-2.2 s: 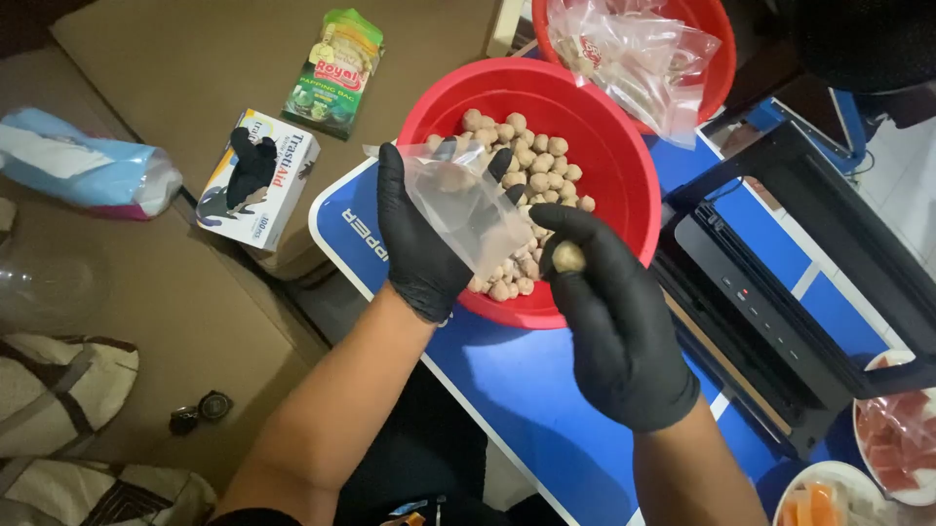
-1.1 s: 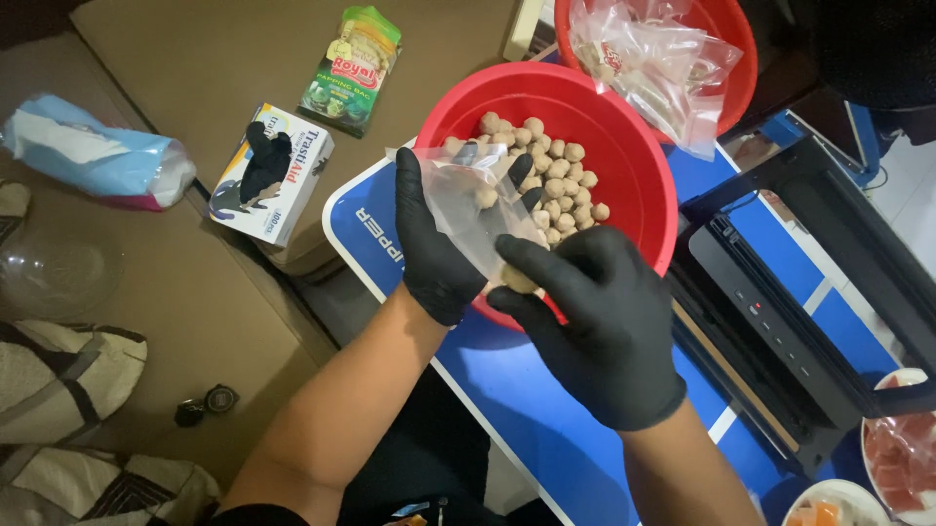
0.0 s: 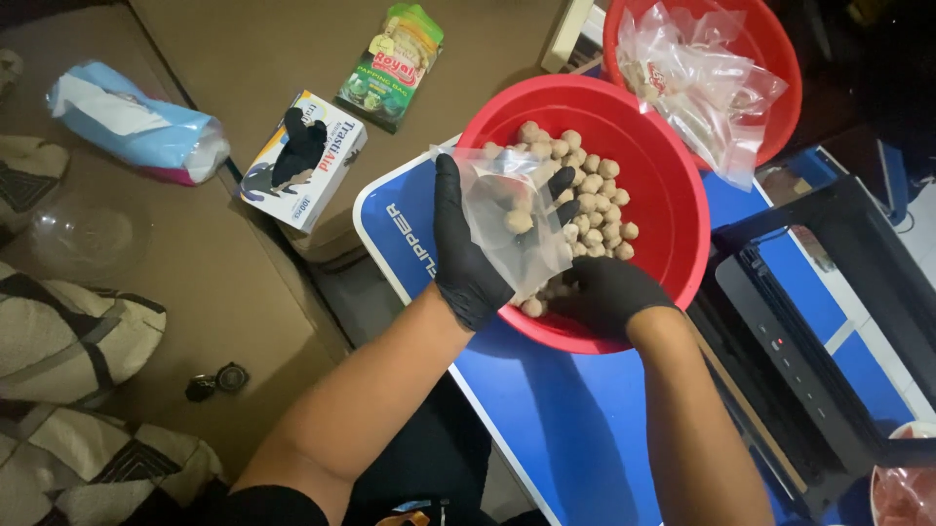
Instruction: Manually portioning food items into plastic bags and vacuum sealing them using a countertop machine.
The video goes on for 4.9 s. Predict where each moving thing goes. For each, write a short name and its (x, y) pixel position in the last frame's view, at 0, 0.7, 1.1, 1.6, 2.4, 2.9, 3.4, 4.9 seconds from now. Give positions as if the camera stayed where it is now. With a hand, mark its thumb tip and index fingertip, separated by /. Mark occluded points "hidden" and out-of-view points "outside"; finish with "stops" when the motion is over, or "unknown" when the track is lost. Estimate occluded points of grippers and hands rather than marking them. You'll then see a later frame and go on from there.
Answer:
clear plastic vacuum bag: (510, 218) (511, 216) (510, 215) (519, 216) (715, 441) (744, 505) outside outside
small meatball: hidden (586, 255) (609, 274) hidden hidden hidden hidden hidden
left hand: (452, 139)/(534, 141) (441, 151)/(526, 144) (447, 165)/(514, 156) (433, 150)/(510, 142) (654, 422)/(678, 363) outside/(702, 501) (688, 496)/(710, 515) outside/(695, 518)
right hand: (546, 308)/(568, 289) (566, 265)/(579, 243) (596, 284)/(619, 254) (580, 319)/(616, 270) (827, 467)/(812, 482) outside outside outside

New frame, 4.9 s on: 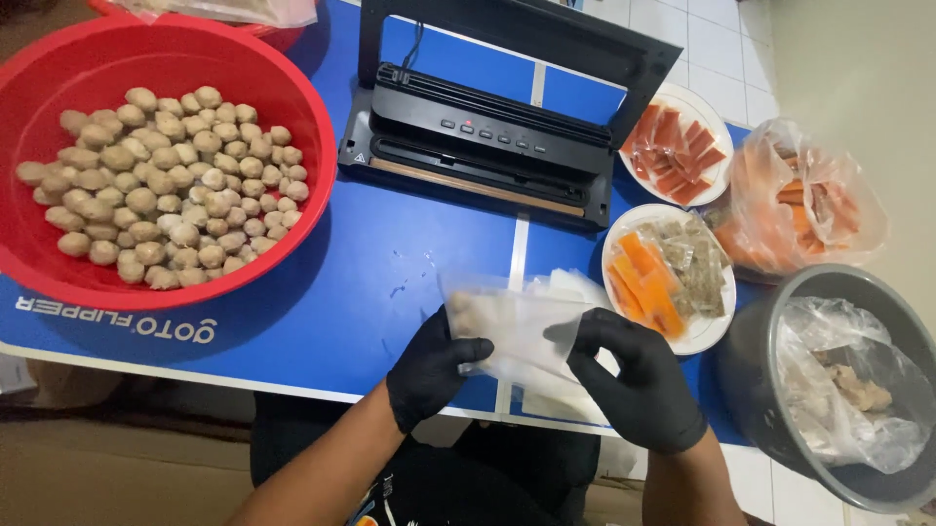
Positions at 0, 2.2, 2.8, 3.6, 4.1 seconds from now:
clear plastic vacuum bag: (515, 330) (462, 283) (454, 302) (444, 322) (447, 314)
large meatball: hidden hidden (571, 285) (472, 325) (446, 322)
left hand: (491, 347)/(495, 305) (417, 315)/(433, 323) (407, 334)/(420, 342) (420, 344)/(432, 294) (415, 348)/(433, 294)
right hand: (568, 352)/(550, 346) (830, 296)/(822, 248) (575, 319)/(572, 249) (502, 327)/(492, 289) (465, 347)/(475, 325)

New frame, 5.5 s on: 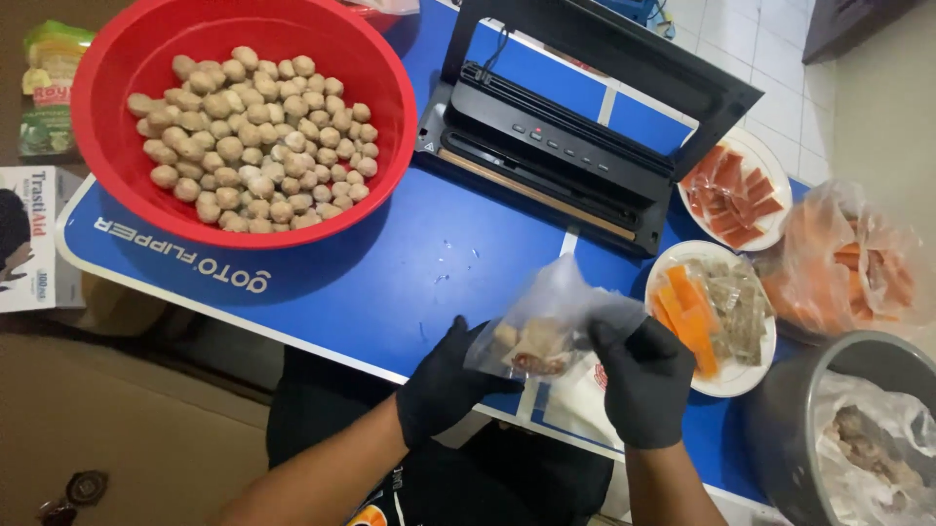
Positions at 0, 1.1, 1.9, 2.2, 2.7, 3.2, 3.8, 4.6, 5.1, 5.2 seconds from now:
clear plastic vacuum bag: (548, 324) (576, 333) (566, 316) (565, 320) (586, 359) (586, 359) (573, 369) (550, 325) (543, 320) (543, 319)
large meatball: (543, 338) (554, 333) (542, 317) (541, 319) hidden hidden hidden hidden hidden hidden
orange sauce sachet: hidden (697, 309) (703, 326) (695, 351) (613, 362) (591, 357) (553, 359) (526, 312) stops
gray-green seasoning sachet: hidden hidden hidden hidden hidden hidden hidden (731, 296) (726, 274) (737, 265)
left hand: (522, 372)/(525, 336) (533, 344)/(556, 310) (522, 324)/(533, 292) (521, 328)/(530, 297) (543, 362)/(561, 338) (571, 365)/(575, 337) (555, 384)/(564, 348) (525, 322)/(532, 319) (517, 315)/(522, 309) (519, 314)/(524, 310)
right hand: (597, 327)/(606, 307) (682, 332)/(699, 317) (733, 358)/(726, 358) (737, 377)/(723, 378) (674, 399)/(674, 398) (629, 369)/(626, 344) (589, 377)/(588, 360) (718, 312)/(739, 281) (738, 290)/(753, 285) (748, 288)/(762, 284)

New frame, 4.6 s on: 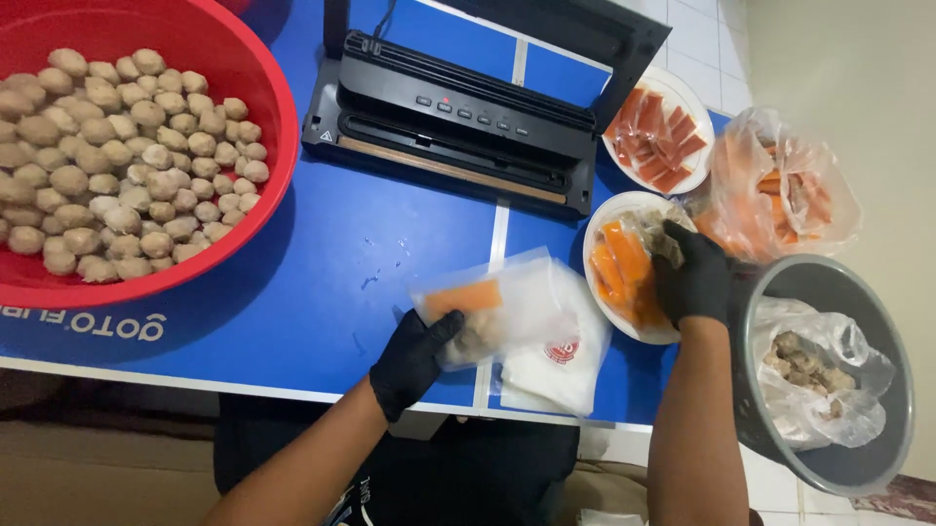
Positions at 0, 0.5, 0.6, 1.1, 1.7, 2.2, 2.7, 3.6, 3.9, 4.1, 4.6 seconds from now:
gray-green seasoning sachet: (665, 241) (658, 219) (666, 211) (577, 318) (540, 331) (514, 330) (493, 340) (474, 345) stops
left hand: (463, 311)/(471, 305) (455, 304)/(461, 294) (456, 303)/(463, 295) (467, 311)/(475, 301) (489, 342)/(487, 309) (489, 337)/(485, 304) (481, 327)/(479, 306) (457, 293)/(466, 297) (459, 316)/(475, 300) (469, 321)/(481, 306) (467, 328)/(479, 297)
right hand: (656, 259)/(671, 225) (671, 234)/(685, 226) (679, 233)/(692, 226) (609, 305)/(606, 309) (585, 300)/(571, 305) (574, 317)/(564, 298) (505, 323)/(516, 317) (502, 347)/(522, 324) (517, 349)/(539, 283) (526, 345)/(518, 332) (680, 167)/(684, 153)

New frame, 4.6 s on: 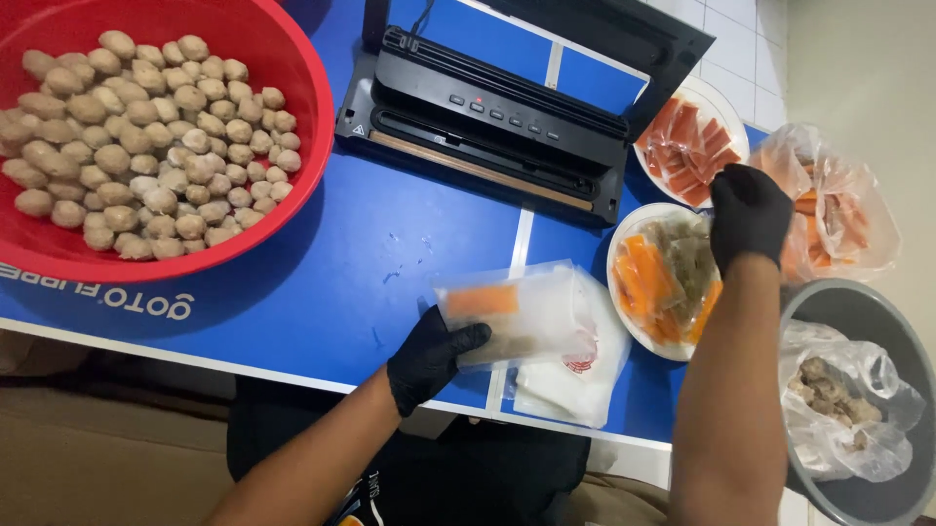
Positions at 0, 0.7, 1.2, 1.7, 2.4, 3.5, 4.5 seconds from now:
orange sauce sachet: (481, 301) (477, 295) (478, 295) (478, 295) (483, 296) (494, 302) (498, 311)
red sauce sachet: hidden hidden hidden hidden (692, 238) (522, 333) (498, 339)
left hand: (488, 330)/(501, 300) (494, 325)/(500, 292) (498, 324)/(504, 291) (501, 325)/(506, 289) (488, 328)/(504, 292) (479, 295)/(494, 293) (455, 294)/(511, 321)
right hand: (716, 182)/(721, 168) (679, 200)/(684, 189) (687, 205)/(686, 188) (694, 207)/(691, 182) (754, 227)/(750, 225) (536, 334)/(551, 314) (536, 342)/(534, 325)

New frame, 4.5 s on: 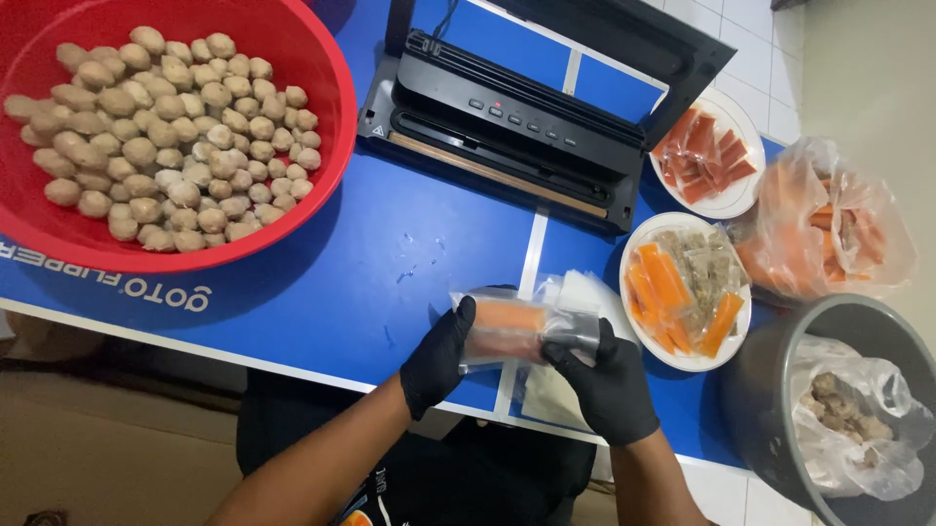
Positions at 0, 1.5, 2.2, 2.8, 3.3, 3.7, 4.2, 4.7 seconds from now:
clear plastic vacuum bag: (526, 330) (535, 330) (524, 379) (524, 336) (520, 341) (511, 361) (501, 366) (487, 320)
orange sauce sachet: (509, 316) (518, 316) (512, 342) (541, 335) (527, 352) hidden hidden hidden
red sauce sachet: (507, 343) (528, 348) (522, 336) (515, 322) hidden hidden hidden hidden
left hand: (467, 297)/(521, 326) (501, 334)/(512, 307) (492, 325)/(525, 335) (500, 361)/(496, 288) (493, 316)/(504, 311) (508, 334)/(532, 317) (494, 326)/(516, 293) (455, 283)/(456, 275)
right hand: (547, 348)/(545, 330) (551, 348)/(563, 319) (625, 374)/(630, 320) (557, 334)/(565, 318) (619, 325)/(576, 298) (518, 344)/(503, 317) (491, 333)/(484, 317) (528, 288)/(525, 290)

